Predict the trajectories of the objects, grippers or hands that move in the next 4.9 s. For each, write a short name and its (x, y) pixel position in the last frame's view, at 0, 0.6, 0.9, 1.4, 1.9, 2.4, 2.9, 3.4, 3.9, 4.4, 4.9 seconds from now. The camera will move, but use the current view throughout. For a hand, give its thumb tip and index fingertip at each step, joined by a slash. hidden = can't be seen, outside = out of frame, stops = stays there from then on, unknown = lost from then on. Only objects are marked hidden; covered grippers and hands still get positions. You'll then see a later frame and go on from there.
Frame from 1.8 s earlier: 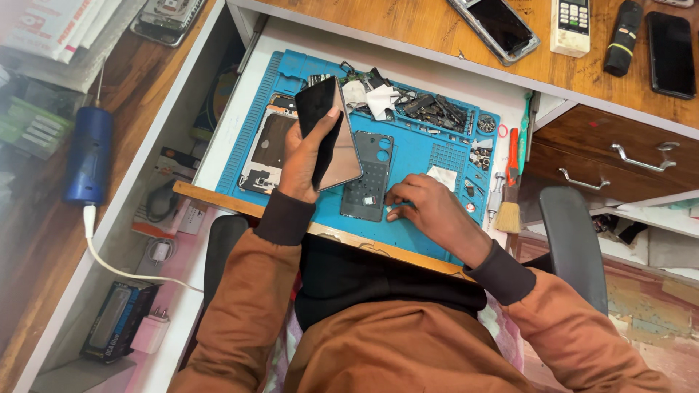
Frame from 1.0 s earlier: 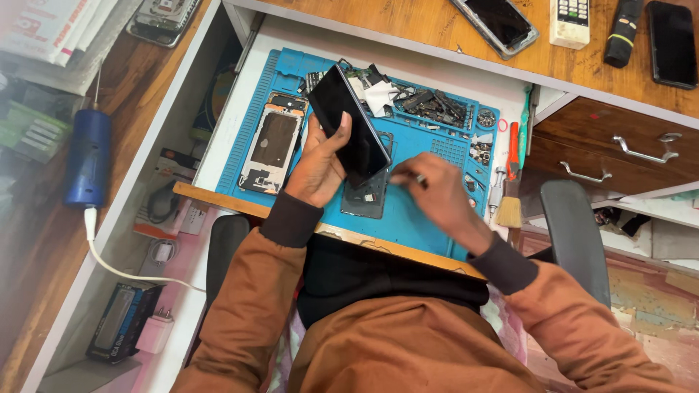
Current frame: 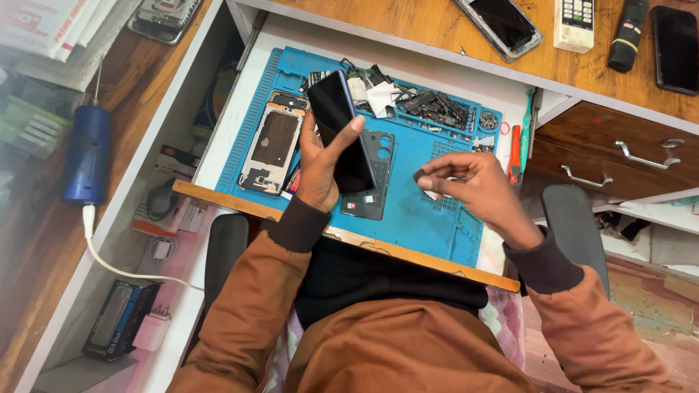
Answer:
black smartphone with blue frame: (341, 132) (359, 146) (360, 146) (354, 154) (352, 155) (345, 155) stops
small dark pry pick: (421, 176) (400, 183) (402, 183) (403, 179) (400, 179) (400, 182) (397, 184) (398, 185) (397, 186) (402, 180) (400, 187)
left hand: (360, 127)/(338, 95) (387, 141)/(354, 108) (389, 142)/(356, 113) (383, 148)/(322, 117) (382, 149)/(326, 120) (355, 139)/(313, 110) (351, 138)/(315, 110) (350, 137)/(320, 111) (351, 137)/(318, 110) (361, 137)/(330, 119) (344, 132)/(322, 112)
right hand: (423, 183)/(419, 174) (407, 187)/(403, 179) (406, 187)/(405, 182) (405, 184)/(406, 179) (403, 190)/(404, 183) (409, 189)/(405, 177) (404, 191)/(400, 179) (404, 190)/(401, 179) (403, 191)/(400, 179) (406, 190)/(408, 178) (408, 192)/(402, 183)

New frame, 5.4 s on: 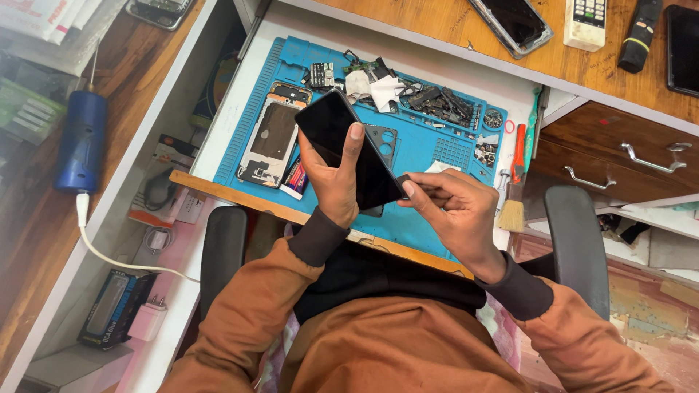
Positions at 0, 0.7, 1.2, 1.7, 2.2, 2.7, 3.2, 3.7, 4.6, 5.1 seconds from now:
black smartphone with blue frame: (348, 151) (352, 152) (356, 157) (353, 154) (357, 156) (365, 159) (365, 161) (373, 161) (387, 169) (392, 173)
small dark pry pick: (403, 182) (405, 181) (404, 180) (403, 180) (406, 178) (410, 176) (408, 177) (413, 172) (425, 172) (430, 171)
left hand: (358, 129)/(332, 110) (367, 134)/(322, 107) (376, 145)/(325, 117) (369, 137)/(332, 112) (379, 140)/(339, 116) (382, 140)/(349, 115) (386, 144)/(355, 123) (401, 154)/(365, 128) (413, 161)/(389, 130) (417, 169)/(395, 137)
right hand: (410, 187)/(405, 176) (409, 189)/(409, 176) (405, 186)/(409, 178) (404, 189)/(401, 176) (418, 195)/(424, 191) (415, 182)/(415, 172) (413, 184)/(418, 173) (418, 182)/(421, 172) (430, 179)/(433, 169) (433, 180)/(438, 171)

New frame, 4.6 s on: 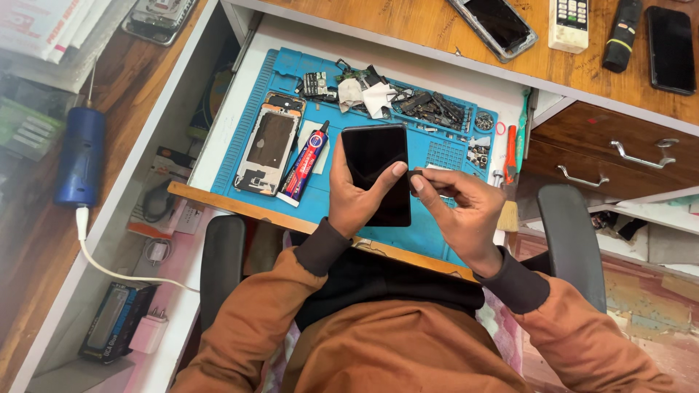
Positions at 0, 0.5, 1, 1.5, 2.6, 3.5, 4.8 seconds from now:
black smartphone with blue frame: (378, 175) (383, 178) (388, 181) (380, 178) (396, 187) (379, 174) (386, 187)
small dark pry pick: (415, 176) (420, 175) (422, 179) (424, 189) (431, 175) (447, 162) (435, 175)
left hand: (403, 166)/(378, 136) (407, 173)/(385, 143) (415, 190)/(382, 154) (403, 173)/(381, 140) (415, 190)/(391, 166) (390, 164)/(378, 138) (402, 179)/(394, 159)
right hand: (419, 183)/(423, 172) (422, 184)/(427, 174) (419, 189)/(431, 186) (428, 189)/(435, 185) (428, 180)/(439, 182) (451, 165)/(452, 151) (442, 178)/(444, 169)

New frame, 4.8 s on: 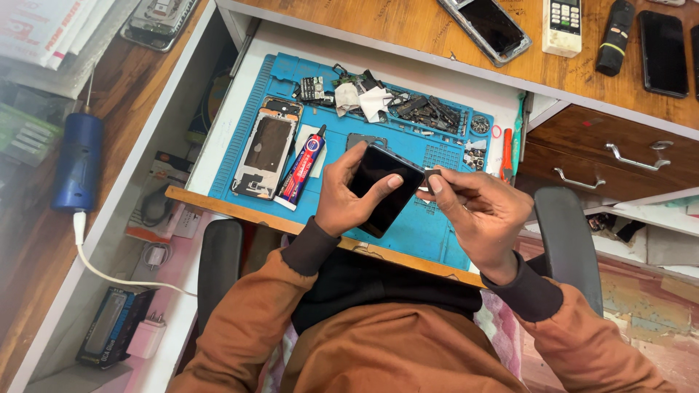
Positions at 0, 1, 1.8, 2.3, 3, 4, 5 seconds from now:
black smartphone with blue frame: (382, 189) (388, 197) (397, 198) (402, 199) (423, 156) (401, 177) (391, 188)
small dark pry pick: (431, 177) (433, 178) (432, 188) (471, 181) (532, 171) (494, 184) (470, 182)
left hand: (399, 181)/(390, 161) (402, 197)/(387, 171) (413, 216)/(388, 196) (410, 214)/(395, 189) (416, 201)/(367, 133) (417, 218)/(394, 130) (401, 224)/(404, 149)
right hand: (438, 180)/(440, 171) (442, 187)/(440, 171) (438, 189)/(437, 177) (476, 167)/(463, 169) (486, 151)/(522, 168) (458, 184)/(483, 186) (437, 187)/(463, 189)

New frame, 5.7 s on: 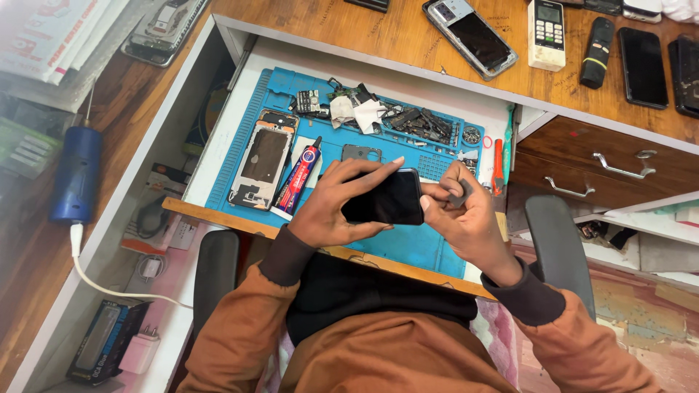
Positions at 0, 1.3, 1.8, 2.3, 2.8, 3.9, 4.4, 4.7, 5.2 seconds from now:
black smartphone with blue frame: (382, 198) (341, 174) (341, 172) (352, 177) (347, 177) (339, 185) stops
small dark pry pick: (461, 193) (430, 210) (423, 200) (410, 197) (403, 196) hidden (403, 192) stops
left hand: (386, 236)/(398, 161) (342, 155)/(337, 154) (347, 160)/(332, 144) (360, 167)/(342, 147) (354, 163)/(342, 144) (375, 175)/(347, 160) (340, 168)/(324, 162) (343, 170)/(330, 172) (348, 175)/(310, 149)
right hand: (423, 204)/(452, 198) (423, 210)/(406, 216) (422, 199)/(408, 198) (415, 199)/(411, 187) (410, 204)/(412, 193) (398, 217)/(399, 208) (407, 201)/(408, 189) (409, 201)/(411, 189) (407, 203)/(410, 199)

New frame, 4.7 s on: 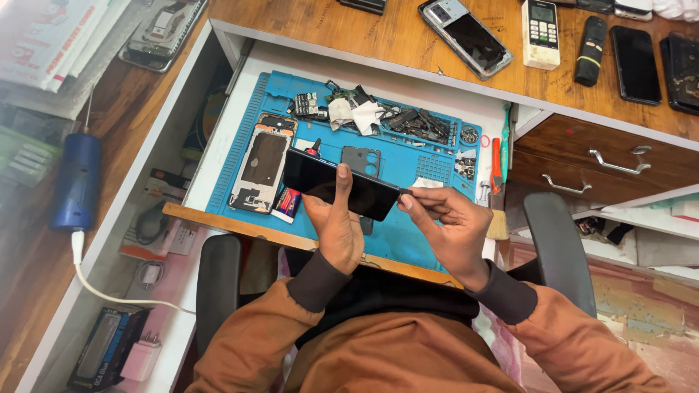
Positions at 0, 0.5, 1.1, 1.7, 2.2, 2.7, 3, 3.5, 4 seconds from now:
black smartphone with blue frame: (341, 184) (340, 182) (339, 184) (342, 177) (353, 181) (351, 178) (359, 184) (359, 193) (366, 190)
left hand: (343, 173)/(330, 174) (348, 177)/(309, 152) (365, 183)/(319, 162) (355, 180)/(315, 156) (368, 182)/(334, 155) (361, 176)/(337, 156) (374, 184)/(344, 152) (384, 198)/(344, 166) (410, 215)/(332, 153)
right hand: (409, 203)/(412, 192) (407, 205)/(410, 201) (409, 213)/(404, 200) (407, 201)/(404, 190) (412, 204)/(411, 193) (423, 187)/(418, 180) (410, 199)/(413, 186) (407, 209)/(408, 201) (411, 207)/(407, 196)

